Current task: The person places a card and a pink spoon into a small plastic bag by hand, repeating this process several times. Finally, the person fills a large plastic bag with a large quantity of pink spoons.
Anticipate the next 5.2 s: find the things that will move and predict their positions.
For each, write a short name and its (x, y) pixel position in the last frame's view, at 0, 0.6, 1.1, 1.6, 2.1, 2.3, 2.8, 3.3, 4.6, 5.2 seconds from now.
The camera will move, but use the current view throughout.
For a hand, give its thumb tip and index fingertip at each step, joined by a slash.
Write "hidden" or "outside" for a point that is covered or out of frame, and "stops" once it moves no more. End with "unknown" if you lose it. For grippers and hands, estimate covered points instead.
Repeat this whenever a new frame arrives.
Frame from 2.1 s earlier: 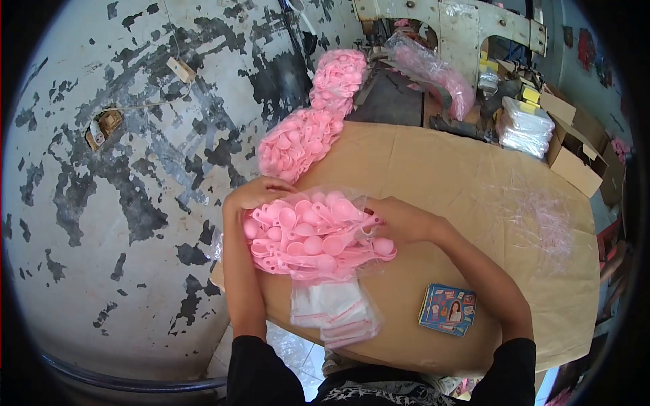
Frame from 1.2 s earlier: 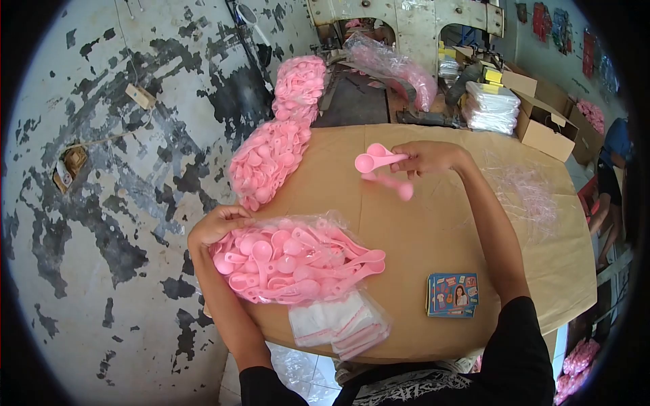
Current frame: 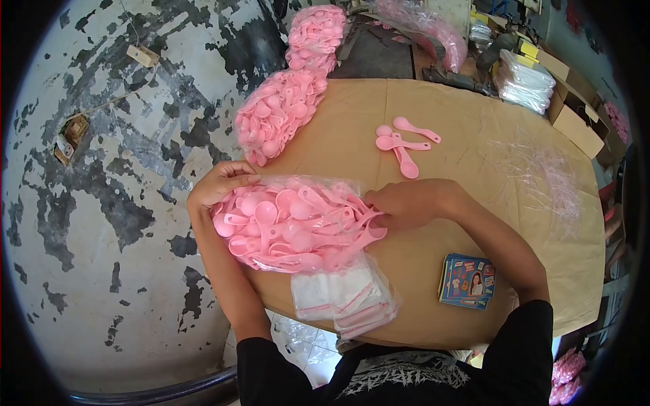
handful of pink spoons: (368, 225) (413, 162) (392, 146) (392, 146) (392, 146) (392, 146) (392, 146) hidden hidden hidden
handful of pink spoons: hidden (411, 196) (386, 188) (404, 166) (434, 132) (434, 132) hidden hidden hidden hidden
handful of pink spoons: hidden hidden hidden hidden (356, 215) (358, 202) (424, 143) hidden hidden hidden
handful of pink spoons: hidden hidden hidden hidden hidden hidden (344, 211) (354, 190) hidden hidden
right hand: (376, 229)/(375, 214) (432, 165)/(433, 159) (403, 185)/(394, 175) (418, 172)/(420, 168) (368, 230)/(358, 211) (382, 213)/(376, 198) (367, 225)/(350, 213) (386, 190)/(379, 178) (427, 165)/(420, 155) (359, 219)/(352, 208)

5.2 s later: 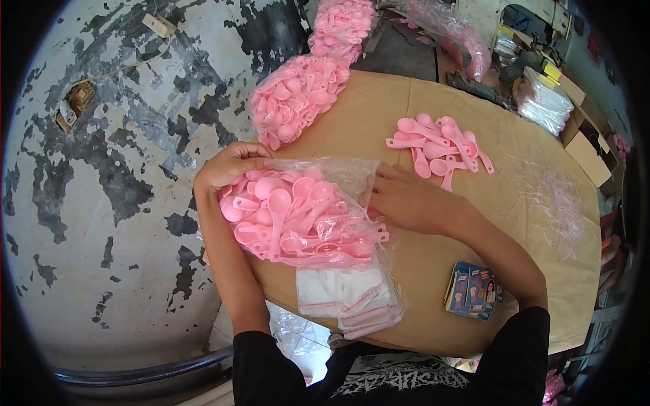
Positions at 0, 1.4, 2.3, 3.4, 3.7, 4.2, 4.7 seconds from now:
right hand: (376, 217)/(369, 205) (446, 173)/(433, 160) (451, 169)/(437, 150) (466, 154)/(466, 144) (428, 178)/(425, 163) (339, 241)/(314, 228) (450, 165)/(438, 147)

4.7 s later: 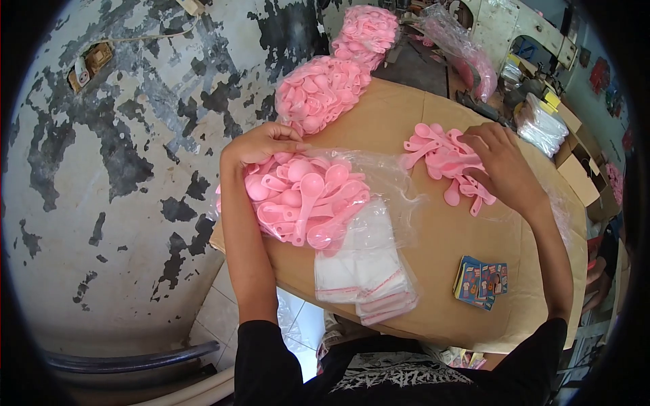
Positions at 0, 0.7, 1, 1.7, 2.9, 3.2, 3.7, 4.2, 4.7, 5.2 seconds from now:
handful of pink spoons: hidden (344, 202) (464, 191) (458, 193) hidden hidden hidden hidden hidden hidden
handful of pink spoons: hidden hidden hidden hidden (397, 179) (449, 176) (470, 169) hidden hidden hidden
right hand: (468, 164)/(460, 148) (366, 222)/(352, 204) (478, 195)/(470, 174) (373, 224)/(357, 207) (433, 206)/(428, 181) (457, 188)/(452, 164) (409, 212)/(401, 193) (409, 211)/(402, 201) (484, 177)/(474, 152) (365, 211)/(349, 188)

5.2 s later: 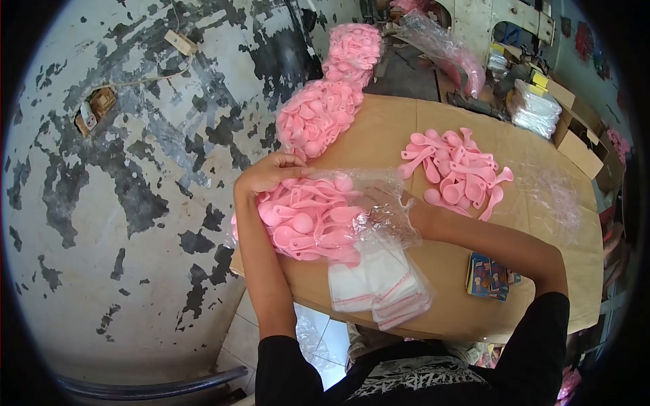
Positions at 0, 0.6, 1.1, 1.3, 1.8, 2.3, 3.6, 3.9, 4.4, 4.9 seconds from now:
handful of pink spoons: hidden hidden (343, 190) (363, 179) (426, 165) (435, 176) hidden hidden hidden hidden
handful of pink spoons: hidden hidden hidden hidden hidden hidden (321, 190) (321, 192) (429, 166) (440, 171)
right hand: (371, 224)/(353, 204) (418, 216)/(408, 203) (354, 200)/(346, 179) (402, 194)/(389, 179) (448, 172)/(435, 156) (361, 228)/(348, 219) (346, 201)/(334, 183) (359, 199)/(351, 188) (459, 158)/(458, 165) (467, 143)/(460, 144)

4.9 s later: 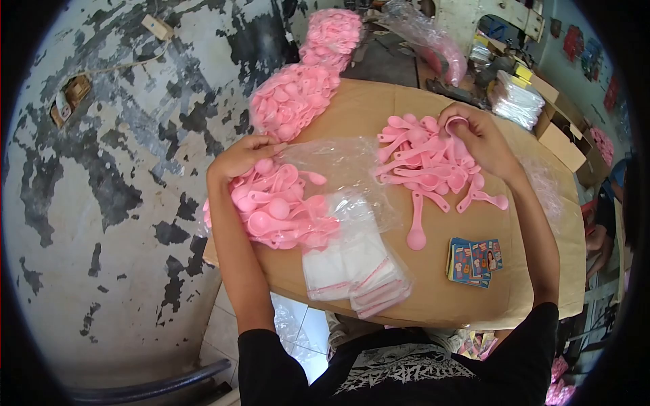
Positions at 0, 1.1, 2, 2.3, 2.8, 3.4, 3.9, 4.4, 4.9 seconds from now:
large clear bag of pink spoons: (297, 196) (285, 199) (295, 219) (302, 211) (300, 208) stops
handful of pink spoons: hidden hidden hidden hidden (372, 176) (424, 137) hidden hidden hidden
handful of pink spoons: hidden hidden hidden hidden hidden hidden (361, 195) (411, 195) (411, 195)
left hand: (280, 147)/(281, 154) (223, 165)/(216, 172) (226, 169)/(229, 161) (249, 172)/(265, 154) (247, 169)/(260, 158) (248, 170)/(260, 156) (244, 171)/(258, 156) (244, 171)/(258, 155) (249, 168)/(260, 156)
right hand: (447, 126)/(440, 127) (385, 207)/(368, 191) (373, 210)/(339, 187) (360, 206)/(333, 187) (396, 186)/(392, 178) (442, 154)/(427, 139) (398, 191)/(391, 178) (379, 242)/(362, 225) (385, 254)/(372, 236)

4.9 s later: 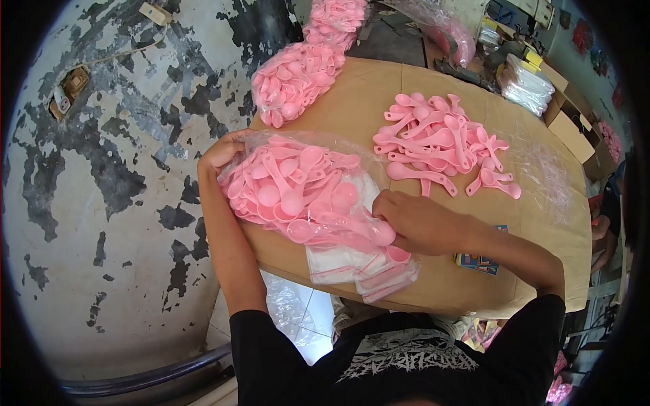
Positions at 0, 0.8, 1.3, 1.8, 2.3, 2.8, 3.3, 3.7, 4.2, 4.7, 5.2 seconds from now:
handful of pink spoons: (364, 227) (429, 165) hidden hidden hidden hidden hidden hidden hidden hidden hidden
handful of pink spoons: hidden hidden hidden hidden hidden hidden hidden hidden (327, 168) (392, 174) hidden
right hand: (392, 236)/(379, 217) (440, 194)/(421, 179) (357, 224)/(358, 217) (450, 153)/(442, 131) (345, 237)/(331, 215) (450, 157)/(441, 133) (349, 199)/(335, 187) (446, 123)/(439, 96) (345, 176)/(338, 162) (413, 192)/(409, 170) (377, 181)/(365, 165)

